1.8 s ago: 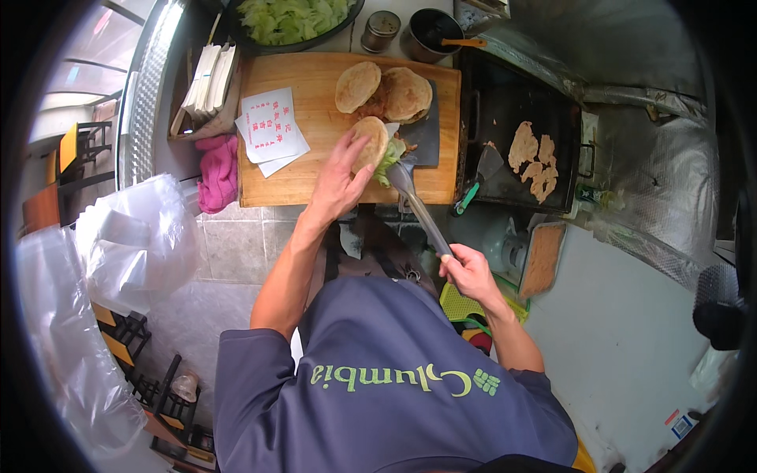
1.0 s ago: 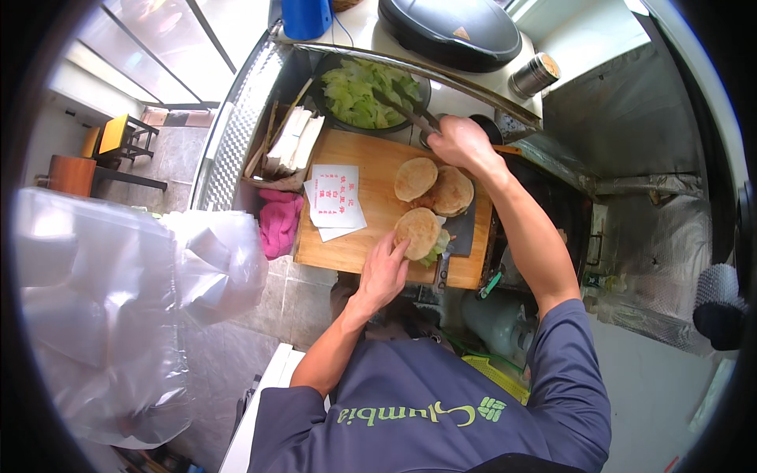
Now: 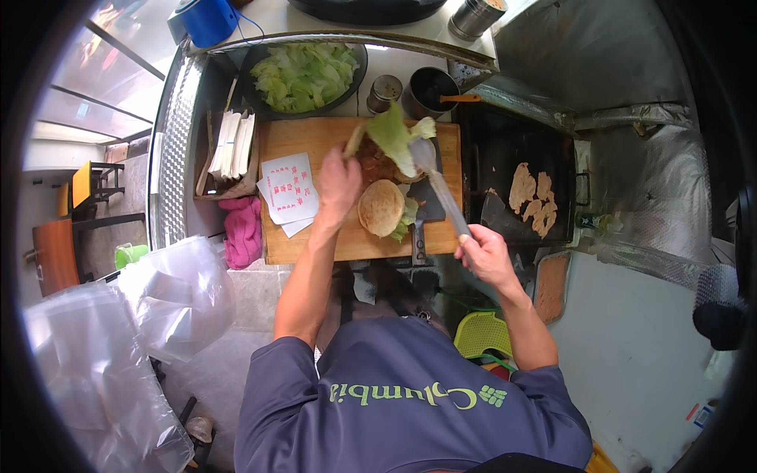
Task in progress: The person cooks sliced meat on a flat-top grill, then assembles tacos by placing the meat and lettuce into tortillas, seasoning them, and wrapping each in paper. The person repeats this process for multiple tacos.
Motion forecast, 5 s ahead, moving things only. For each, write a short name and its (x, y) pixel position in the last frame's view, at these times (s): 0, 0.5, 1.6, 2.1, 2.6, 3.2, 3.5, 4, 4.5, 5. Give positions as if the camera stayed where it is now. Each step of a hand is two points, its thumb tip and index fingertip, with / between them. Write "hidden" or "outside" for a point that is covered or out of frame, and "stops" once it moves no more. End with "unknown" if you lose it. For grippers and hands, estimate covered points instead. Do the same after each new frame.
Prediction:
metal tongs: (442, 195) (414, 204) (382, 105) (427, 195) (505, 201) (519, 245) stops
lettuce leaf: (394, 134) (383, 133) (387, 152) stops
white paper bag with red print: (289, 186) (289, 186) (289, 186) (289, 186) (289, 186) (284, 176) (290, 172) (329, 208) (345, 266) (379, 273)
left hand: (352, 159)/(346, 146) (371, 169)/(374, 151) (386, 168)/(383, 148) (375, 161)/(371, 141) (334, 177)/(328, 161) (305, 181)/(299, 174) (310, 181)/(299, 168) (327, 211)/(330, 217) (317, 223)/(350, 228) (350, 242)/(361, 224)
right hand: (461, 233)/(456, 241) (423, 227)/(419, 236) (435, 135)/(438, 149) (441, 217)/(436, 224) (500, 226)/(508, 226) (463, 240)/(469, 230) (403, 251)/(405, 241) (373, 238)/(375, 222) (381, 247)/(377, 245) (419, 245)/(380, 237)

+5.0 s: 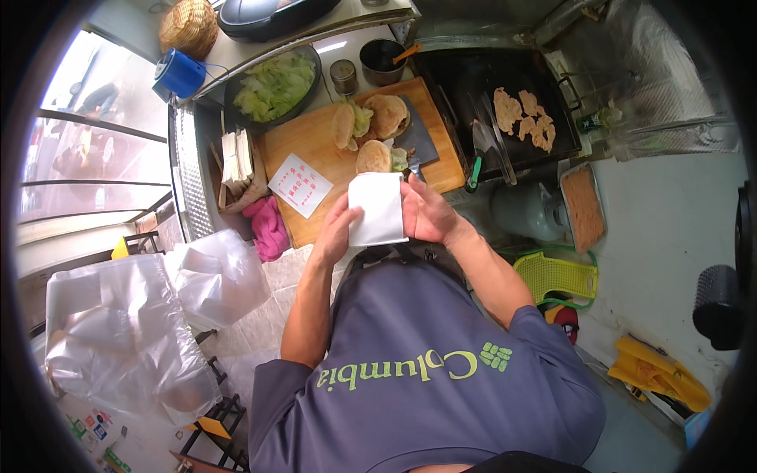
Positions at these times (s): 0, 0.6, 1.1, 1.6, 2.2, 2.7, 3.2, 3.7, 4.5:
metal tongs: (499, 144) (493, 127) (441, 196) (432, 214) (411, 194) (414, 186) (435, 179) (435, 175) (499, 127)
flatbread sandwich with meat and lettuce: (376, 158) (376, 158) (376, 158) (380, 163) (385, 171) (389, 159) (391, 148) (380, 142) (371, 151)
white paper bag with red print: (377, 209) (353, 215) (351, 211) (383, 206) (338, 192) (363, 178) (363, 171) (360, 161) (346, 163)
left hand: (356, 201)/(363, 185) (321, 200)/(330, 196) (337, 188)/(342, 181) (382, 184)/(389, 171) (315, 177)/(325, 184) (344, 163)/(358, 162) (352, 153)/(373, 146) (351, 142)/(373, 133) (338, 149)/(363, 136)
right hand: (407, 176)/(374, 184) (470, 144)/(481, 143) (459, 216)/(459, 224) (447, 237)/(446, 246) (431, 216)/(433, 226) (438, 215)/(438, 222) (452, 204)/(453, 212) (457, 201)/(461, 210) (495, 143)/(511, 137)

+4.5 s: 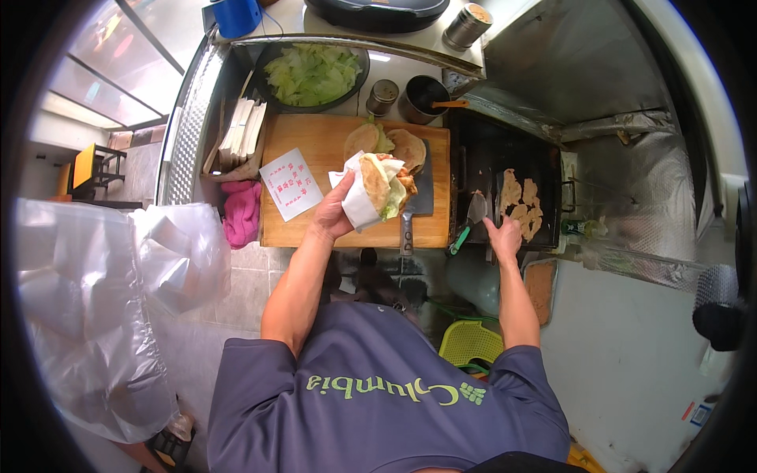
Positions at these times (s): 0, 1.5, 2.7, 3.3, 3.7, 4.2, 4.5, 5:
metal tongs: (494, 203) (499, 219) (499, 219) (498, 209) (413, 193) (430, 205) (418, 188) (389, 171)
flatbread sandwich with meat and lettuce: (380, 183) (382, 209) stops
flatbread sandwich with meat and lettuce: (364, 140) (364, 140) (364, 140) (364, 140) (364, 140) (366, 152) (360, 142) (346, 132)
lettuce leaf: (383, 140) (383, 140) (383, 140) (383, 140) (383, 140) (375, 127) (368, 118) (369, 112)
white paper bag with red print: (361, 193) (358, 209) stops
white paper bag with red print: (291, 183) (295, 171) (385, 230) (329, 205) (355, 180) (352, 203) (352, 193) (337, 179)
left hand: (350, 168)/(378, 165) (306, 196)/(305, 187) (366, 199)/(369, 212) (313, 173)/(321, 187) (358, 148)/(360, 148) (364, 173)/(375, 161) (357, 166)/(367, 158) (338, 147)/(343, 141)
right hand: (486, 217)/(501, 217) (377, 196)/(384, 175) (407, 226)/(389, 218) (488, 229)/(498, 228) (419, 217)/(415, 223) (438, 230)/(433, 237) (428, 211)/(426, 223) (405, 197)/(403, 208)

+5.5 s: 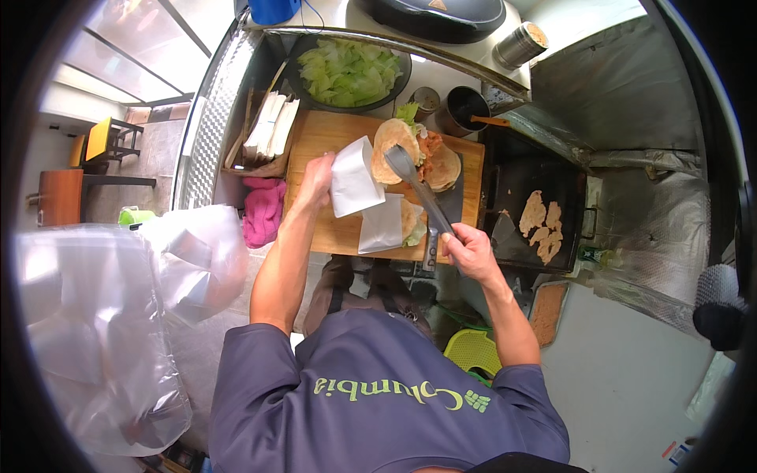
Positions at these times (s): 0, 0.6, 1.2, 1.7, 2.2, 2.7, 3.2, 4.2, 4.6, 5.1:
metal tongs: (426, 199) (427, 219) (510, 210) (519, 239) stops
flatbread sandwich with meat and lettuce: (399, 151) (395, 165) (389, 164) (428, 190) (429, 210) (418, 222) (421, 173) (422, 179) (430, 197) (426, 200)
lettuce leaf: (407, 115) (396, 136) (388, 132) (442, 163) (446, 185) (429, 195) (423, 141) (429, 150) (448, 173) (440, 173)
white paper bag with red print: (355, 177) (364, 181) (368, 184) (394, 194) (399, 208) (392, 229) (402, 206) (394, 186) (402, 205) (398, 205)
left hand: (331, 151)/(344, 160) (352, 154)/(375, 153) (362, 153)/(387, 150) (395, 166)/(412, 167) (409, 185)/(410, 179) (411, 186)/(411, 184) (395, 180)/(398, 171) (388, 173)/(402, 169) (396, 173)/(399, 167) (402, 185)/(405, 175)
right hand: (444, 235)/(444, 243) (453, 255)/(454, 260) (507, 235)/(503, 244) (474, 194)/(466, 189) (440, 196)/(434, 191) (426, 204)/(420, 200) (443, 190)/(440, 176) (438, 198)/(441, 180) (437, 190)/(437, 176) (428, 189)/(428, 178)

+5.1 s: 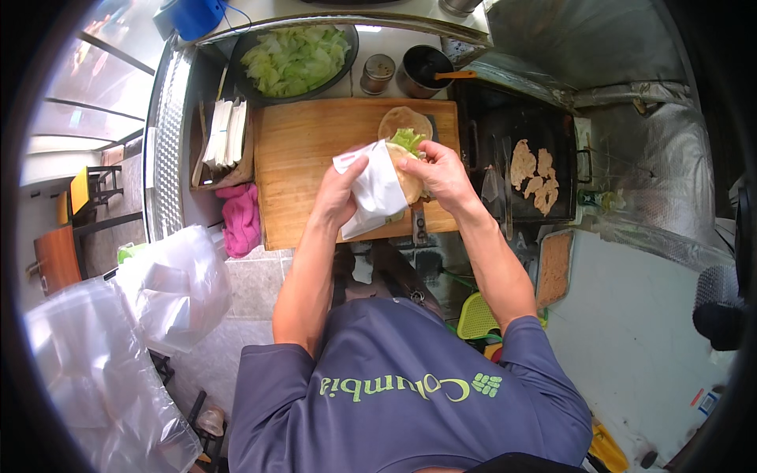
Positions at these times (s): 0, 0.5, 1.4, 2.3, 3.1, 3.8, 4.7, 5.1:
metal tongs: (509, 195) (509, 195) (509, 195) (509, 195) (509, 195) (509, 195) (511, 189) (519, 173)
flatbread sandwich with meat and lettuce: (391, 209) (391, 209) (381, 198) (483, 121) (563, 201) (310, 158) (316, 162) (316, 162)
flatbread sandwich with meat and lettuce: (400, 171) (390, 139) (351, 185) (450, 101) (535, 193) (294, 176) (292, 167) (292, 167)
lettuce leaf: (407, 141) (386, 111) (350, 159) (442, 62) (527, 159) (276, 159) hidden hidden
white paper bag with red print: (361, 220) (361, 220) (364, 221) hidden hidden hidden (324, 187) (324, 187)
white paper bag with red print: (373, 183) (360, 154) (327, 196) (397, 124) (489, 191) (297, 203) (300, 194) (300, 194)
small wicker basket: hidden hidden hidden outside (233, 11) (302, 187) (328, 181) (328, 181)
left hand: (372, 161)/(375, 151) (372, 163)/(373, 147) (331, 192)/(338, 186) (359, 100)/(344, 68) (214, 59)/(207, 50) (268, 190)/(267, 177) (292, 209)/(289, 197) (456, 221)/(466, 192)
right hand: (400, 160)/(399, 148) (403, 159)/(402, 153) (380, 206)/(381, 202) (446, 134)/(459, 103) (520, 212)/(543, 183) (307, 186)/(330, 156) (486, 203)/(497, 197) (495, 188)/(499, 188)

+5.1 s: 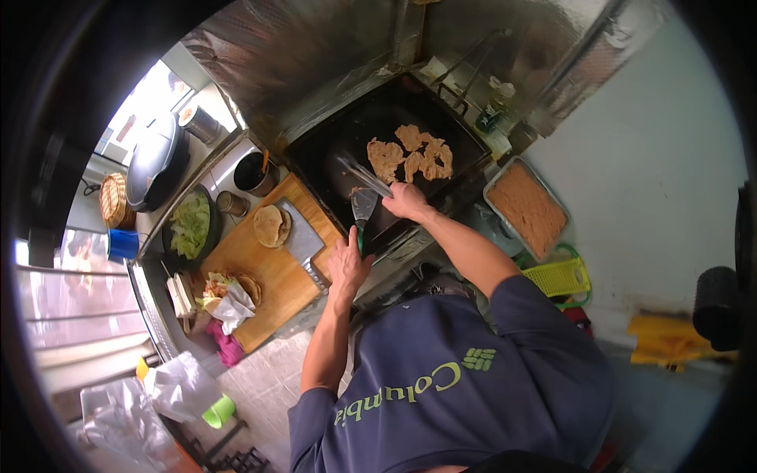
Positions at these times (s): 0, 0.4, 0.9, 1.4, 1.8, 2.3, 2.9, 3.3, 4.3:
metal tongs: (369, 177) (420, 144) (418, 170) (460, 156) (439, 137) (450, 152) (431, 148) (372, 151) (405, 141)
green-handled metal spatula: (361, 220) (385, 207) (394, 220) (399, 198) (364, 176) (365, 175) (337, 178) (346, 163) (345, 175)
large slice of meat: (383, 157) (389, 153) (386, 140) (393, 128) (393, 128) (393, 128) (393, 128) (370, 132) (384, 128)
clump of meat slices: (425, 155) (425, 155) (425, 155) (414, 161) (393, 127) (408, 168) (400, 165) stops
left hand: (363, 255)/(350, 227) (375, 249)/(371, 224) (387, 262)/(384, 237) (406, 226)/(405, 200) (365, 206)/(358, 201) (358, 203)/(357, 198) (334, 197)/(327, 195) (331, 190)/(333, 177) (340, 211)/(328, 199)
right hand: (386, 199)/(396, 194) (443, 164)/(447, 164) (438, 186)/(440, 184) (472, 171)/(471, 180) (457, 161)/(456, 156) (466, 176)/(471, 175) (445, 173)/(452, 175) (388, 163)/(388, 164) (423, 168)/(429, 167)

